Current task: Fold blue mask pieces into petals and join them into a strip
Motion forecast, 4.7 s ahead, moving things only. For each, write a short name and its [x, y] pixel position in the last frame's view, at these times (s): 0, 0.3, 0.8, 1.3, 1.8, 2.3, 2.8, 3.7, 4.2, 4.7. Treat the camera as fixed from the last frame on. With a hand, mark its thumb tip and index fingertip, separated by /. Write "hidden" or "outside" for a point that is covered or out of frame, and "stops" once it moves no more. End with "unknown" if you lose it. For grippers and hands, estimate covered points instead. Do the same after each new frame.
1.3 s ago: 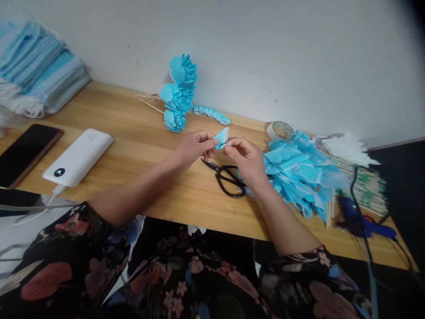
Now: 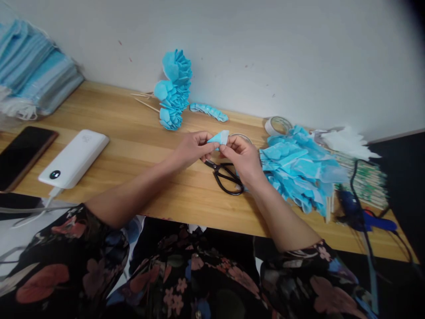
blue mask petal piece: [220, 138] [219, 143] [218, 150] [217, 147] [219, 144] [218, 147] [219, 145] [217, 149] [215, 144] [215, 144]
right hand: [217, 147]/[221, 147] [222, 140]/[224, 142] [221, 144]/[222, 144] [223, 143]/[217, 145] [220, 146]/[220, 138] [221, 146]/[224, 145] [223, 144]/[221, 140] [223, 146]/[216, 147] stops

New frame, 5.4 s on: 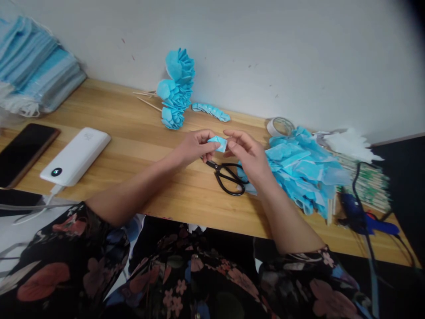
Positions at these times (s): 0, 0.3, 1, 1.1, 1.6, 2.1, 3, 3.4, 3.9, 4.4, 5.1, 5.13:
blue mask petal piece: [218, 144] [219, 143] [211, 128] [209, 127] [210, 130] [211, 133] [219, 149] [218, 146] stops
left hand: [220, 146]/[216, 147] [222, 147]/[217, 148] [213, 131]/[206, 135] [210, 129]/[203, 133] [209, 129]/[204, 133] [211, 133]/[207, 137] [222, 149]/[216, 152] [222, 147]/[215, 149] stops
right hand: [225, 142]/[222, 134] [224, 146]/[218, 135] [223, 149]/[217, 143] [217, 157]/[213, 155] [212, 159]/[209, 163] [226, 144]/[223, 146] [226, 146]/[220, 145] [226, 145]/[219, 146] [224, 146]/[218, 149] [226, 145]/[221, 147] [224, 146]/[218, 150] [224, 146]/[218, 150]

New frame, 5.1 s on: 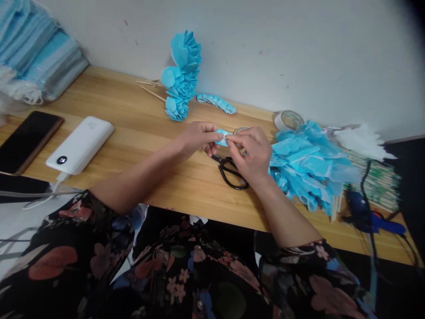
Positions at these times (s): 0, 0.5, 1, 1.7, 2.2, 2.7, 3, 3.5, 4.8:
blue mask petal piece: [223, 137] [220, 137] [223, 141] [226, 132] [227, 134] [219, 126] [214, 118] [214, 115] [224, 136]
left hand: [225, 138]/[220, 140] [225, 131]/[219, 139] [229, 136]/[219, 143] [222, 139]/[219, 138] [222, 131]/[222, 134] [220, 130]/[216, 131] [218, 121]/[210, 123] [216, 118]/[211, 120] [224, 136]/[229, 132]
right hand: [230, 138]/[224, 142] [227, 142]/[218, 141] [225, 139]/[224, 126] [228, 139]/[227, 124] [229, 139]/[228, 121] [243, 131]/[238, 118] [244, 134]/[238, 129] [209, 151]/[206, 154] [237, 134]/[232, 136]

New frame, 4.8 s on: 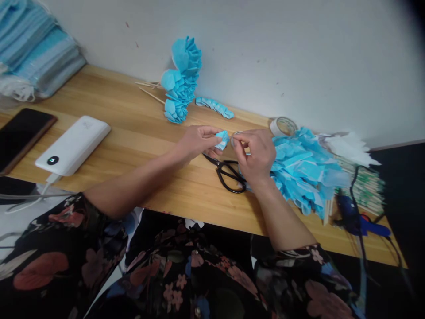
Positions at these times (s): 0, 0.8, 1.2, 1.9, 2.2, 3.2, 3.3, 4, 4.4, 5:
left hand: [222, 140]/[227, 136] [224, 140]/[227, 136] [225, 140]/[225, 135] [223, 139]/[224, 127] [221, 140]/[224, 123] [221, 142]/[219, 145] [221, 144]/[219, 147] [219, 141]/[216, 145] [218, 141]/[221, 137] [217, 144]/[212, 146]
right hand: [236, 138]/[231, 140] [232, 138]/[228, 143] [229, 140]/[225, 143] [229, 143]/[219, 138] [235, 139]/[230, 119] [234, 134]/[229, 120] [231, 135]/[227, 122] [223, 143]/[221, 125] stops

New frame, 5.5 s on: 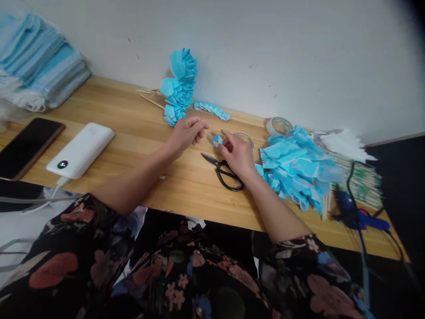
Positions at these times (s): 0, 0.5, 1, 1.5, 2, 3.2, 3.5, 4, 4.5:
blue mask petal piece: [217, 140] [208, 141] [208, 141] [208, 141] [208, 141] [208, 141] [208, 141] hidden hidden
blue mask petal piece: hidden hidden hidden hidden [255, 163] [263, 165] [263, 164] [241, 150] [217, 135]
left hand: [203, 123]/[207, 130] [206, 124]/[208, 132] [231, 165]/[236, 166] [238, 185]/[243, 183] [241, 176]/[250, 174] [239, 166]/[251, 160] [239, 150]/[248, 145] [247, 155]/[241, 157] [216, 130]/[210, 136]
right hand: [223, 145]/[217, 130] [252, 140]/[243, 130] [254, 157]/[243, 153] [258, 159]/[249, 160] [255, 165]/[246, 163] [255, 166]/[251, 167] [255, 165]/[252, 160] [240, 159]/[237, 129] [227, 131]/[225, 119]

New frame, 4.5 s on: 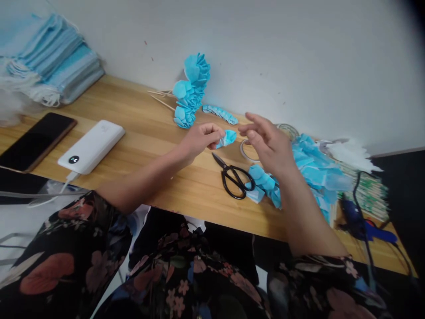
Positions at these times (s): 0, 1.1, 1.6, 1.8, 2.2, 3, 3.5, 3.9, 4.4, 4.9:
blue mask petal piece: [227, 138] [223, 138] [227, 143] [223, 144] [225, 147] [223, 148] [225, 150] stops
left hand: [225, 134]/[220, 139] [227, 140]/[220, 140] [230, 145]/[222, 144] [227, 145]/[220, 148] [231, 146]/[220, 148] [227, 148]/[218, 149] [231, 150]/[219, 151] [232, 143]/[222, 144] [232, 149]/[222, 152] [233, 153]/[225, 155]
right hand: [238, 135]/[236, 123] [225, 143]/[231, 151] [230, 149]/[234, 154] [226, 151]/[231, 156] [229, 152]/[233, 156] [228, 146]/[229, 141] [229, 153]/[224, 149] [234, 147]/[230, 147] [230, 147]/[222, 149] [231, 146]/[228, 148]

